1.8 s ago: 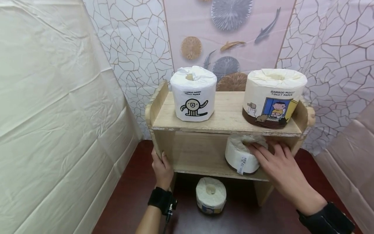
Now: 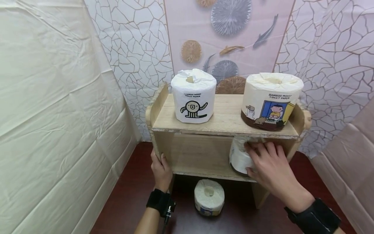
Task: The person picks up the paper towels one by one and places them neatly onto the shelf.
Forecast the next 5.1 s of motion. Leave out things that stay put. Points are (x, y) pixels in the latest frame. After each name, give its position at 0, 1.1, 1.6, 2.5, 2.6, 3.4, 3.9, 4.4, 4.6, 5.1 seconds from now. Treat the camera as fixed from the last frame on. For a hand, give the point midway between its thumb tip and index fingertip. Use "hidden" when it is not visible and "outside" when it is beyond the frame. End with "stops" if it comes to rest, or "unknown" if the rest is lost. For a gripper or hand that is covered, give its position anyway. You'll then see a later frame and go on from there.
right hand: (251, 154) (248, 154) (262, 155) (262, 150) (262, 150) (260, 150) (263, 151) (261, 153) (259, 154) (255, 151)

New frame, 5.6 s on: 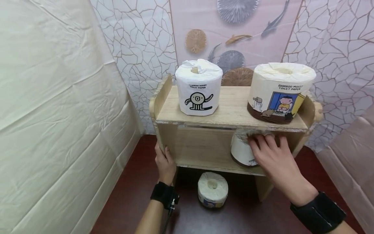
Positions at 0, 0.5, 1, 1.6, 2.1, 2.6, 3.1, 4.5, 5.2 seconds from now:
right hand: (260, 141) (258, 140) (253, 147) (259, 148) (263, 143) (263, 142) (264, 143) (262, 144) (258, 145)

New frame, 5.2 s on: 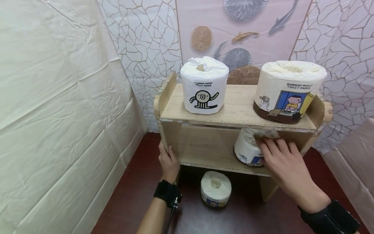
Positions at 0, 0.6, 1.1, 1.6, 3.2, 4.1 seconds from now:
right hand: (264, 145) (259, 148) (256, 147) (258, 148) (312, 159) (299, 149)

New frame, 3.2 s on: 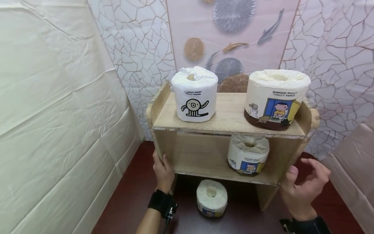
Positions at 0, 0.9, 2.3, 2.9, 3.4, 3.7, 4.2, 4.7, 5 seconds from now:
left hand: (167, 149) (166, 150) (169, 165) (186, 180) (202, 187) (205, 192) (207, 192) stops
right hand: (303, 164) (292, 155) stops

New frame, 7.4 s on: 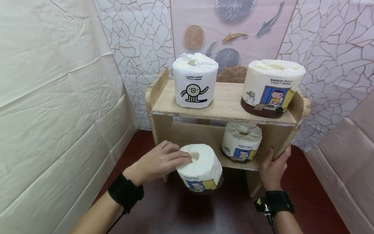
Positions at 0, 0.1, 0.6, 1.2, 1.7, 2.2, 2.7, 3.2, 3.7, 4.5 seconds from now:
cream toilet paper roll with cartoon wrapper: (200, 168) (199, 166) (200, 160) (201, 149) (195, 141) stops
left hand: (188, 161) (188, 160) (190, 155) (194, 150) (195, 143) (196, 138) (197, 138) (197, 139) (194, 136) (192, 129)

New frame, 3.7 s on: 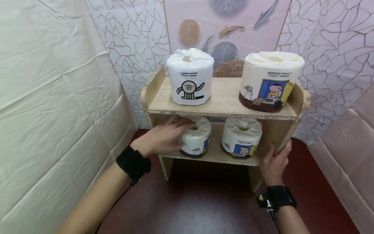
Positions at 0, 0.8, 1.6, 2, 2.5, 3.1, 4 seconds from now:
left hand: (192, 134) (190, 127) (189, 125) (190, 124) (192, 125) (191, 128) (192, 132)

